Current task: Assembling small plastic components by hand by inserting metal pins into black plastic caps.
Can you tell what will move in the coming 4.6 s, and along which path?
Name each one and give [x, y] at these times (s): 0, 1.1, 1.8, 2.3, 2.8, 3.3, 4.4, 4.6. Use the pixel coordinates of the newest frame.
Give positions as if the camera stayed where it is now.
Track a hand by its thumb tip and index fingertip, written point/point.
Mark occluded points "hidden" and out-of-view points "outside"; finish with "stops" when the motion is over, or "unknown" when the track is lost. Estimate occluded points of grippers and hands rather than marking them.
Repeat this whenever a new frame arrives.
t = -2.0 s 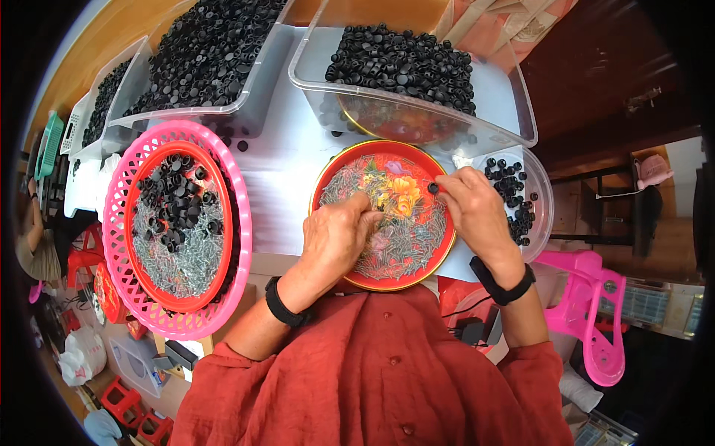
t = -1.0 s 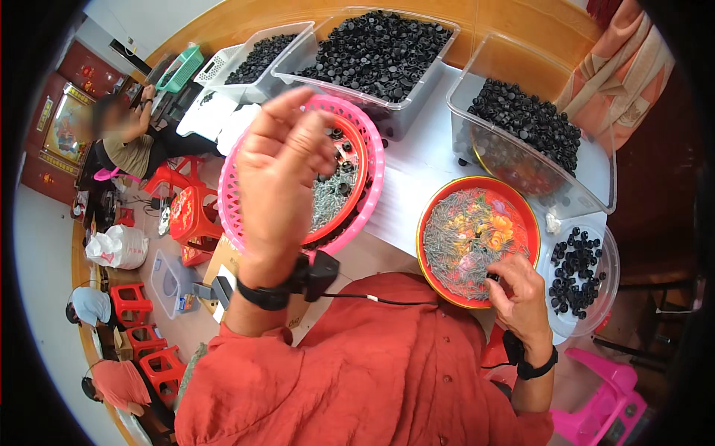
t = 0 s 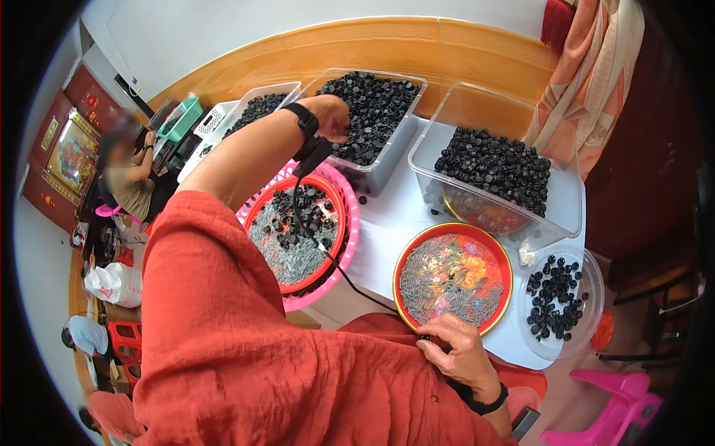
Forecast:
small black plastic wheel: [423, 337] [434, 335] [448, 336] [445, 336] [460, 326] [455, 324] [477, 317] [479, 310]
handful of black plastic caps: hidden hidden [366, 130] [318, 156] [326, 155] [324, 154] [469, 264] [465, 262]
left hand: [331, 135]/[332, 134] [342, 122]/[342, 123] [369, 113]/[377, 124] [322, 145]/[327, 149] [330, 153]/[337, 153] [341, 151]/[341, 153] [486, 268]/[483, 261] [481, 247]/[478, 247]
right hand: [420, 344]/[422, 333] [435, 339]/[435, 328] [447, 340]/[449, 330] [445, 339]/[448, 327] [456, 332]/[461, 317] [454, 330]/[458, 316] [474, 323]/[479, 314] [477, 315]/[481, 305]

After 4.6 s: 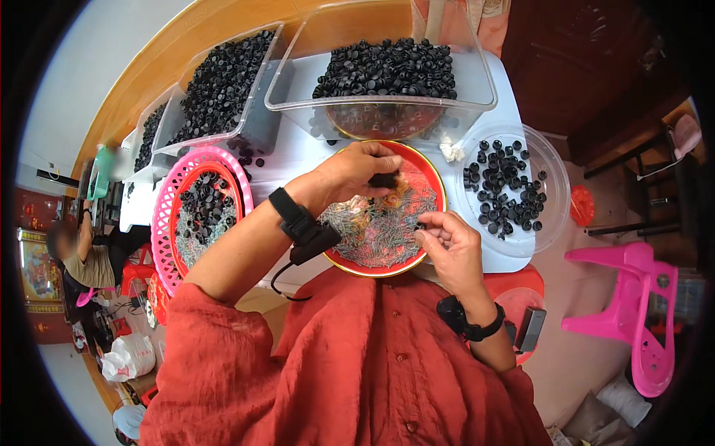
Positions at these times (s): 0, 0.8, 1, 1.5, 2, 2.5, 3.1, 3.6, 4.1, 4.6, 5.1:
small black plastic wheel: [420, 226] [413, 209] [412, 205] [407, 195] hidden hidden [407, 205] [406, 213] [399, 215] [393, 216] [396, 211]
handful of black plastic caps: [383, 180] [387, 167] [401, 172] stops
left hand: [398, 158]/[398, 159] [375, 181]/[376, 171] [379, 209]/[374, 195] [375, 203]/[372, 195] [373, 228]/[370, 221] [385, 237]/[382, 224] [384, 217]/[384, 217] [387, 221]/[382, 219] [384, 215]/[383, 216] [385, 219]/[385, 216] [383, 222]/[383, 217]
right hand: [419, 233]/[421, 221] [401, 193]/[396, 181] [394, 193]/[391, 181] [411, 201]/[412, 191] [404, 241]/[405, 232] [420, 214]/[414, 206] [411, 208]/[407, 202] [411, 208]/[404, 205] [398, 224]/[396, 220] [398, 221]/[395, 212] [397, 215]/[396, 215]

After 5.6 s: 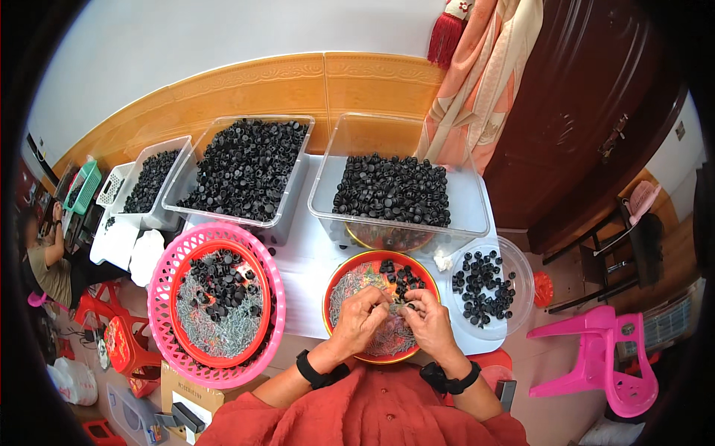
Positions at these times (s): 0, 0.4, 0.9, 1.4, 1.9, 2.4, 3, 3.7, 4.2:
small black plastic wheel: [403, 305] [406, 302] [423, 290] [415, 298] [411, 314] [428, 314] [424, 309] [406, 317] [399, 318]
thin metal pin: [398, 305] [400, 301] [410, 288] [409, 298] [416, 306] [423, 312] [420, 308] [403, 317] hidden
black plastic cap: hidden hidden hidden hidden hidden [398, 286] [406, 298] [396, 316] [396, 317]
left hand: [386, 307]/[385, 305] [393, 300]/[397, 298] [403, 289]/[407, 287] [403, 301]/[405, 297] [401, 316]/[407, 308] [395, 292]/[391, 284] [400, 297]/[395, 295] [387, 316]/[397, 305] [390, 322]/[395, 309]
right hand: [404, 307]/[406, 301] [413, 305]/[410, 296] [432, 290]/[423, 282] [421, 299]/[416, 290] [415, 315]/[412, 306] [434, 315]/[431, 308] [428, 312]/[426, 305] [409, 322]/[410, 312] [405, 323]/[406, 315]

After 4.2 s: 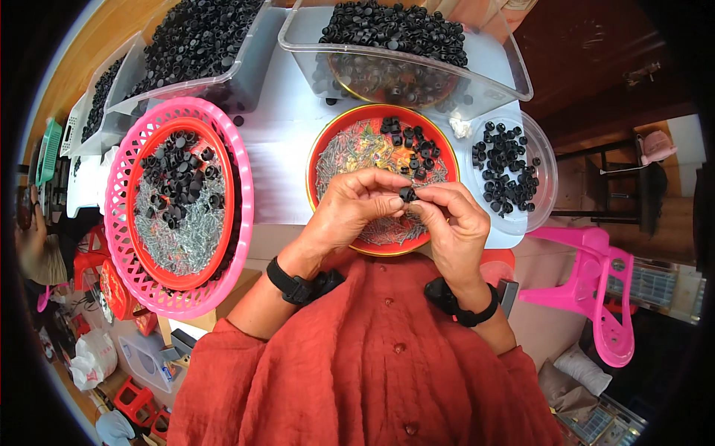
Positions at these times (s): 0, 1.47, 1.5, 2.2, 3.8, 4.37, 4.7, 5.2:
black plastic cap: [407, 194] [405, 188] [405, 187] [408, 191] [411, 195] [414, 201] [417, 207] [413, 203]
left hand: [398, 201]/[405, 183] [392, 188]/[398, 176] [393, 188]/[399, 176] [402, 196]/[402, 181] [407, 205]/[407, 188] [413, 215]/[410, 188] [413, 218]/[412, 195] [408, 211]/[415, 187]

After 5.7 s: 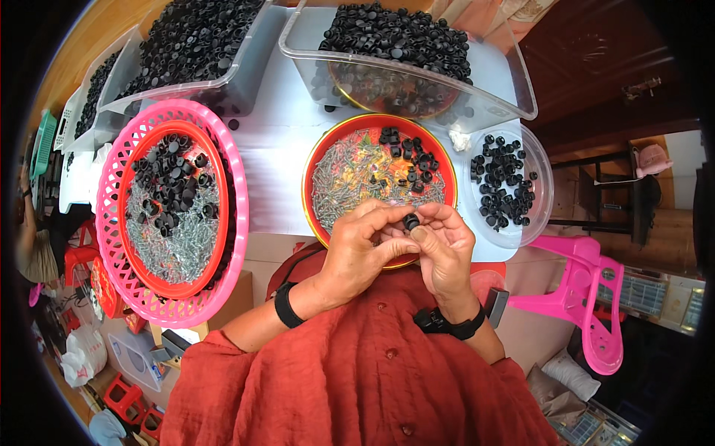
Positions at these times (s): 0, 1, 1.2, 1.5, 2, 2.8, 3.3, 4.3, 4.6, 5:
small black plastic wheel: [411, 222] [378, 158] [396, 55] [398, 38] hidden hidden hidden hidden hidden hidden
black plastic cap: [411, 222] [378, 157] [396, 54] [398, 37] hidden hidden hidden hidden hidden hidden
small black plastic wheel: hidden hidden hidden hidden [434, 188] hidden hidden [420, 215] [413, 216] [410, 219]
black plastic cap: hidden hidden hidden hidden [404, 174] hidden hidden hidden [384, 215] [387, 221]
left hand: [414, 243]/[412, 212] [385, 167]/[386, 154] [399, 66]/[396, 52] [391, 46]/[394, 20] [401, 213]/[402, 195] [399, 193]/[401, 182] [390, 212]/[392, 198] [404, 210]/[404, 209] [404, 220]/[404, 213] [402, 223]/[403, 216]
right hand: [418, 229]/[423, 209] [439, 214]/[440, 206] [423, 189]/[422, 181] [406, 185]/[401, 175] [435, 196]/[438, 188] [416, 200]/[417, 190] [436, 210]/[436, 197] [429, 215]/[421, 204] [421, 217]/[417, 205] [415, 223]/[414, 211]

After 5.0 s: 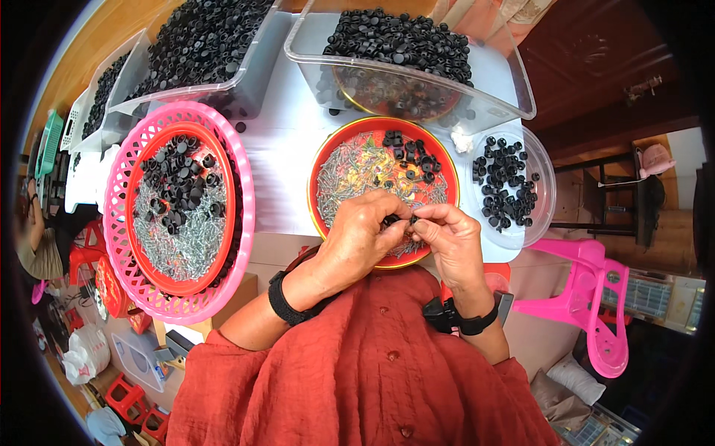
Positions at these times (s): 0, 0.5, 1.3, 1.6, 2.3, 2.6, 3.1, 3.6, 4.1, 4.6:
black plastic cap: [390, 221] [397, 216] [402, 220] [403, 223] [406, 228] [405, 226] [406, 227] [406, 224] stops

